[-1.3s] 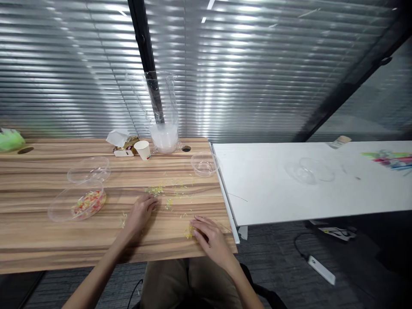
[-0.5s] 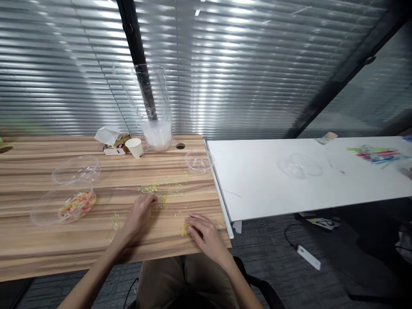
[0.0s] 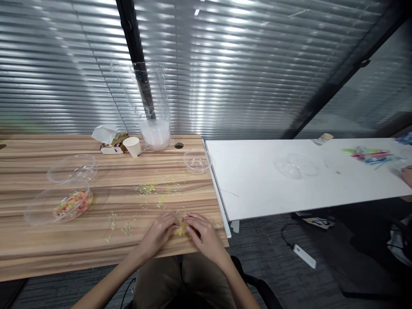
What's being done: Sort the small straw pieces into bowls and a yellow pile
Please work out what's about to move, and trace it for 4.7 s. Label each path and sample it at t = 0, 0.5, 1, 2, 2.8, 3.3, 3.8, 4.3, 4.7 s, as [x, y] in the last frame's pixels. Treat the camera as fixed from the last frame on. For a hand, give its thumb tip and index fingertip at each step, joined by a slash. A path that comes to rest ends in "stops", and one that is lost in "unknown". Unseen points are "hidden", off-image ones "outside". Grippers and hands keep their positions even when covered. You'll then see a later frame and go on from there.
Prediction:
left hand: [175, 223]/[177, 230] [180, 225]/[181, 230] [183, 226]/[183, 230] stops

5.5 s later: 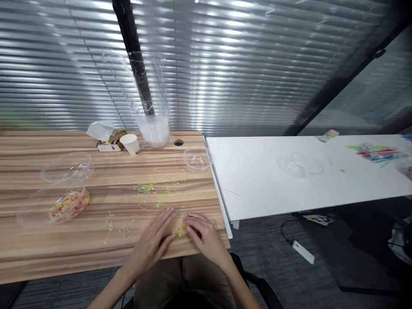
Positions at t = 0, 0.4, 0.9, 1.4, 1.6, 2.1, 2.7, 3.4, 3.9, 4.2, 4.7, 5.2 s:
left hand: [172, 236]/[175, 215] [157, 233]/[160, 211] [162, 226]/[164, 205] [161, 225]/[163, 204] [162, 222]/[164, 201] [163, 218]/[164, 197] [162, 215]/[164, 197] [161, 214]/[163, 198] [166, 209]/[168, 194] stops

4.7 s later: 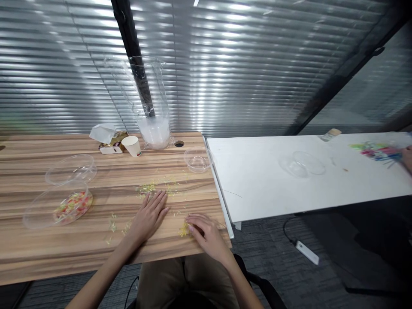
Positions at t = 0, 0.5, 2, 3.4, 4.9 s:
left hand: [167, 211]/[170, 196] [167, 210]/[170, 196] [165, 210]/[168, 198] [165, 210]/[168, 198] [163, 231]/[168, 212]

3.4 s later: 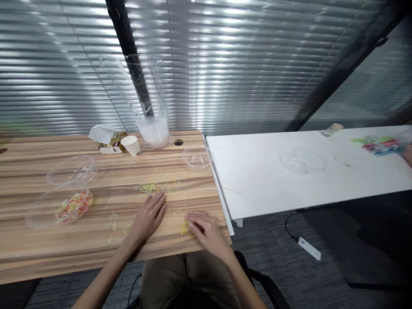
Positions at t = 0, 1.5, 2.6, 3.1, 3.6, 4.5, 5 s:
left hand: [165, 208]/[168, 196] [163, 229]/[168, 211] [165, 239]/[168, 219] [177, 244]/[182, 224] [172, 243]/[175, 220] [164, 252]/[167, 229] [174, 250]/[179, 228]

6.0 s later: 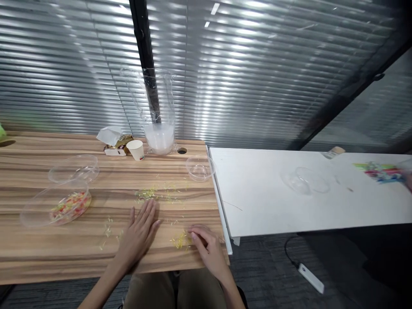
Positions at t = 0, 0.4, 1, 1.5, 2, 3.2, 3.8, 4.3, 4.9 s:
left hand: [158, 223]/[159, 204] [168, 233]/[171, 211] [162, 228]/[167, 209] [171, 230]/[176, 211] [154, 257]/[157, 233] [168, 270]/[173, 245] [129, 262]/[133, 238] [154, 212]/[157, 196] [156, 212]/[157, 195]

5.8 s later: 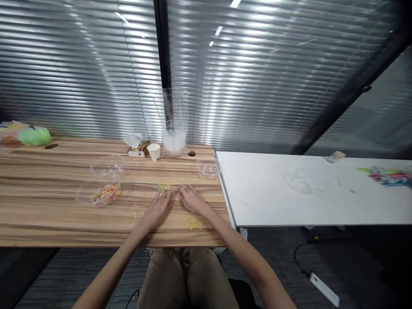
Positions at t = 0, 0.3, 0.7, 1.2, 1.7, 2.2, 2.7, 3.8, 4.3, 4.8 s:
left hand: [171, 205]/[173, 192] [170, 208]/[170, 194] [168, 210]/[171, 197] [171, 208]/[172, 195] [171, 208]/[173, 194] [170, 208]/[169, 192] [168, 207]/[166, 192] stops
right hand: [183, 197]/[177, 189] [185, 197]/[177, 189] [185, 198]/[177, 189] [184, 198]/[176, 192] [184, 196]/[175, 187] [174, 200]/[171, 191] [179, 194]/[172, 186] [169, 205]/[167, 196] [168, 207]/[167, 196] [173, 207]/[171, 198]

